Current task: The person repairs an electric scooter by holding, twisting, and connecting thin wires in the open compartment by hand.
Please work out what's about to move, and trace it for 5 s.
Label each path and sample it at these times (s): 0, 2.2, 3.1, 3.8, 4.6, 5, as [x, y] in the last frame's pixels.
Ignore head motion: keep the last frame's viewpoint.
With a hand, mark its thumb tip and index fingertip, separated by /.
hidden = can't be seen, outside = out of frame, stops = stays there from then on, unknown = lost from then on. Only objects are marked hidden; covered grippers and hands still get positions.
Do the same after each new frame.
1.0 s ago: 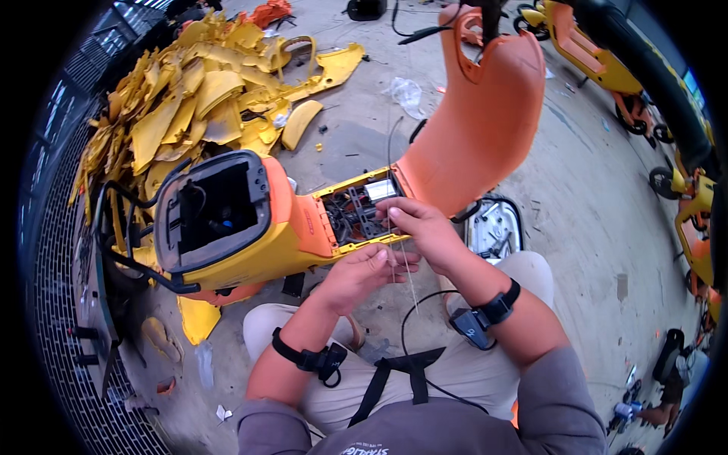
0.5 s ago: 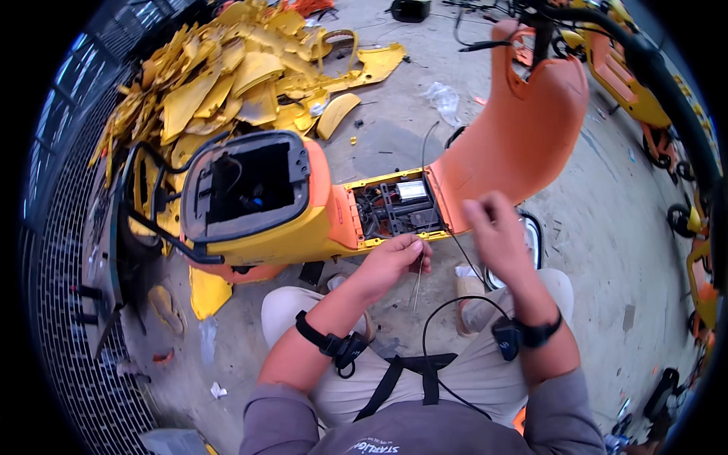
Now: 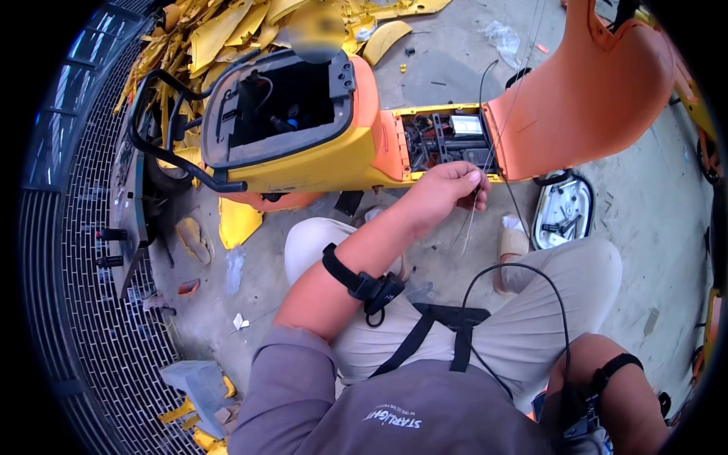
thin steel wire: [478, 188] hidden [469, 196] [465, 182] [470, 171] [473, 174]
thin steel wire: [475, 185] hidden [472, 195] [468, 180] [474, 171] [481, 170]
right hand: outside/[605, 447] [715, 223]/[689, 253] [517, 157]/[518, 163] [524, 155]/[508, 132] [514, 165]/[514, 144] [489, 172]/[480, 171]

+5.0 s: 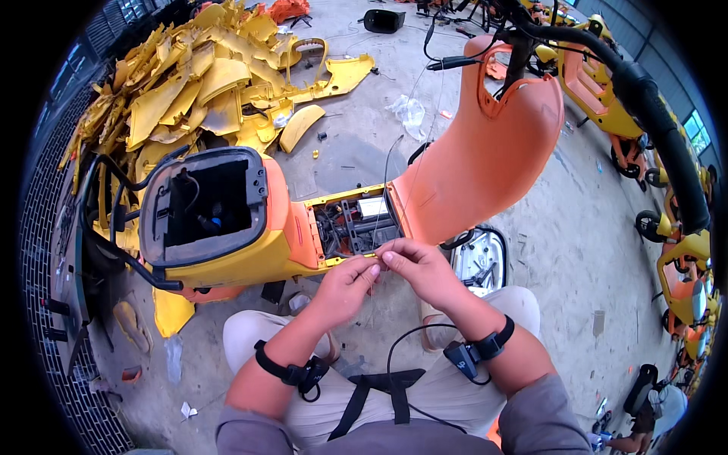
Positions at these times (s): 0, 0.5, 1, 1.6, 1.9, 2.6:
thin steel wire: [373, 262] [358, 257] [347, 250] [334, 255] [336, 250] [381, 278]
thin steel wire: [380, 257] [408, 241] [405, 249] [425, 237] [425, 235] [395, 250]
left hand: [377, 271]/[385, 268] [359, 249]/[371, 251] [354, 263]/[360, 236] [330, 264]/[337, 248] [328, 252]/[339, 241] [379, 284]/[386, 277]
right hand: [386, 259]/[380, 258] [419, 229]/[409, 232] [411, 243]/[402, 245] [443, 232]/[432, 219] [444, 226]/[432, 218] [394, 249]/[395, 253]

